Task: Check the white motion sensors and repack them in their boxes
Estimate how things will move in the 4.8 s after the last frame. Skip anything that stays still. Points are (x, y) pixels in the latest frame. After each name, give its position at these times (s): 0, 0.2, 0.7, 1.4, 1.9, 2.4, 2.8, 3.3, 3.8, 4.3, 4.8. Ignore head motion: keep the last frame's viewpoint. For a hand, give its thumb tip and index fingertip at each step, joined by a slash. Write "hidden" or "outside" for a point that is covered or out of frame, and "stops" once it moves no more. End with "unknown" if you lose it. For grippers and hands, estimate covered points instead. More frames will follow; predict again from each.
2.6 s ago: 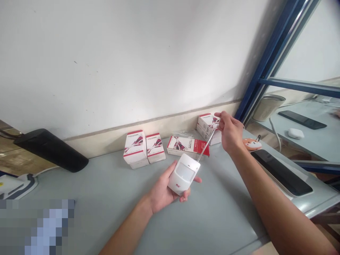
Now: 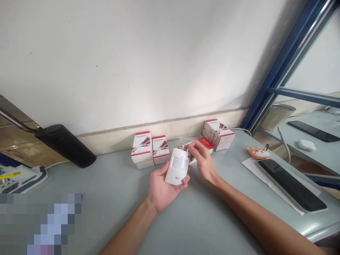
white motion sensor: (177, 167) (177, 166) (176, 166) (172, 163) (170, 159) (168, 160) (168, 162) (172, 168) (163, 164) (167, 166) (166, 164)
clear plastic bag: (184, 141) (184, 141) (184, 141) (184, 141) (184, 141) (184, 141) (184, 141) (184, 141) (184, 141) (177, 147) (181, 139)
left hand: (170, 159)/(184, 159) (170, 162)/(182, 157) (172, 160)/(184, 161) (173, 170)/(177, 150) (175, 167)/(179, 150) (176, 168)/(179, 152) (176, 169)/(178, 155) (166, 160)/(181, 160) (159, 153)/(171, 155) (162, 154)/(174, 157) (161, 153)/(176, 155)
right hand: (188, 145)/(188, 152) (189, 142)/(184, 149) (188, 144)/(184, 153) (171, 172)/(166, 154) (169, 171)/(164, 170) (170, 172)/(166, 172) (171, 172)/(170, 174) (180, 154)/(177, 153) (187, 150)/(182, 150) (183, 136)/(181, 142) (193, 145)/(184, 145)

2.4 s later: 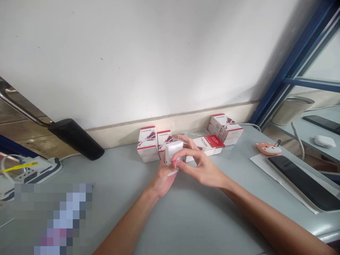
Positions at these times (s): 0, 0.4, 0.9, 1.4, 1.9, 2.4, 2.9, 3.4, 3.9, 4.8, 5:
white motion sensor: (174, 154) (174, 155) (177, 162) (169, 158) (173, 159) (172, 158) (178, 161) (177, 160) (175, 159) (188, 150) (189, 154)
clear plastic bag: (195, 134) (195, 134) (195, 134) (195, 134) (186, 138) (191, 131) (195, 130) (187, 135) (186, 136) (187, 144) (186, 144)
left hand: (182, 162)/(184, 146) (181, 162)/(184, 148) (171, 154)/(186, 154) (164, 146)/(177, 149) (167, 148)/(179, 151) (167, 147)/(181, 149) (173, 149)/(185, 154) (173, 148)/(183, 153) (170, 150)/(180, 151) (190, 163)/(189, 154) (193, 166)/(185, 148)
right hand: (175, 165)/(172, 165) (177, 165)/(176, 167) (186, 148)/(183, 147) (192, 145)/(188, 144) (189, 131)/(186, 136) (199, 139)/(190, 139) (200, 140)/(189, 144) (193, 148)/(183, 148) (187, 168)/(177, 171) (194, 144)/(202, 127) (195, 141)/(199, 127)

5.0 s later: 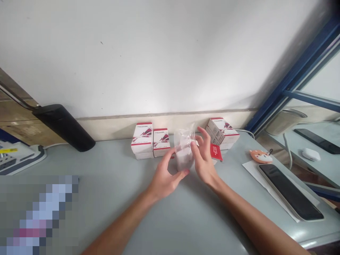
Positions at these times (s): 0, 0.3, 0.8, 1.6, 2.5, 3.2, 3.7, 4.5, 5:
white motion sensor: (184, 155) (187, 156) (185, 159) (170, 147) (178, 144) (174, 151) (171, 158) (171, 184) (236, 119)
clear plastic bag: (184, 145) (187, 151) (184, 157) (167, 146) (175, 144) (174, 151) (172, 157) (171, 184) (235, 116)
left hand: (187, 168)/(181, 148) (186, 171)/(185, 157) (189, 172)/(186, 159) (173, 149)/(179, 143) (180, 155)/(164, 135) (172, 148)/(167, 143) (170, 150)/(170, 165) (172, 156)/(172, 170) (208, 155)/(204, 142)
right hand: (193, 142)/(197, 129) (198, 140)/(201, 126) (192, 143)/(186, 141) (182, 152)/(178, 141) (193, 141)/(193, 142) (191, 142)/(193, 146) (187, 152)/(188, 154) (187, 210)/(167, 149) (228, 135)/(245, 104)

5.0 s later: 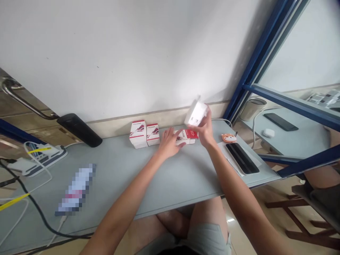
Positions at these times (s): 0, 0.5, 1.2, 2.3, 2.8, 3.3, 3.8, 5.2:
white motion sensor: (197, 114) (187, 122) (177, 130) hidden hidden hidden hidden hidden
clear plastic bag: (196, 112) (187, 120) (177, 126) hidden hidden hidden hidden hidden
red and white sensor box: (184, 137) (169, 137) (171, 143) (166, 146) (167, 151) (164, 153) stops
left hand: (185, 141)/(182, 132) (169, 145)/(163, 131) (172, 150)/(167, 138) (167, 150)/(168, 139) (166, 154)/(164, 141) (156, 144)/(157, 143) (162, 150)/(168, 146) (163, 150)/(164, 145)
right hand: (189, 125)/(204, 103) (181, 132)/(193, 111) (182, 127)/(179, 118) (174, 139)/(173, 133) (173, 139)/(175, 140) (167, 150)/(163, 146) (173, 146)/(173, 140) (169, 149)/(169, 146)

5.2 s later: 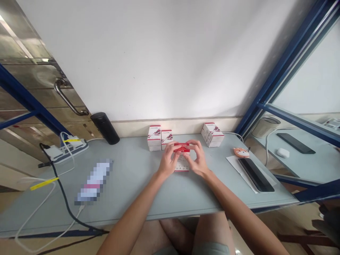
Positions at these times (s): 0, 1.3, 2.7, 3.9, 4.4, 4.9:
red and white sensor box: (182, 157) (167, 134) stops
white charging cable: (27, 223) (27, 223) (17, 244) (15, 221) (77, 185) (77, 185)
left hand: (181, 153)/(181, 149) (54, 230)/(44, 233) (81, 207)/(74, 211) (61, 189)/(60, 186) unknown
right hand: (186, 154)/(186, 150) (172, 146)/(167, 138) (172, 148)/(166, 139) (172, 148)/(166, 140) (190, 135)/(189, 127) (209, 133)/(215, 128)

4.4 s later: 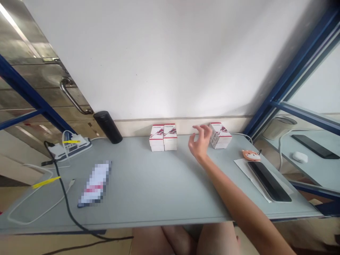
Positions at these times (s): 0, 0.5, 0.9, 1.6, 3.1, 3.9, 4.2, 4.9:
red and white sensor box: (220, 132) (218, 132) (204, 132) (192, 147) (191, 153) (190, 152) (190, 150) (187, 148)
right hand: (196, 135)/(194, 126) (216, 133)/(222, 128) (210, 137)/(208, 133) (200, 143)/(196, 142) (203, 150)/(195, 147) (199, 145)/(201, 146) (202, 147)/(198, 144) (209, 141)/(203, 139)

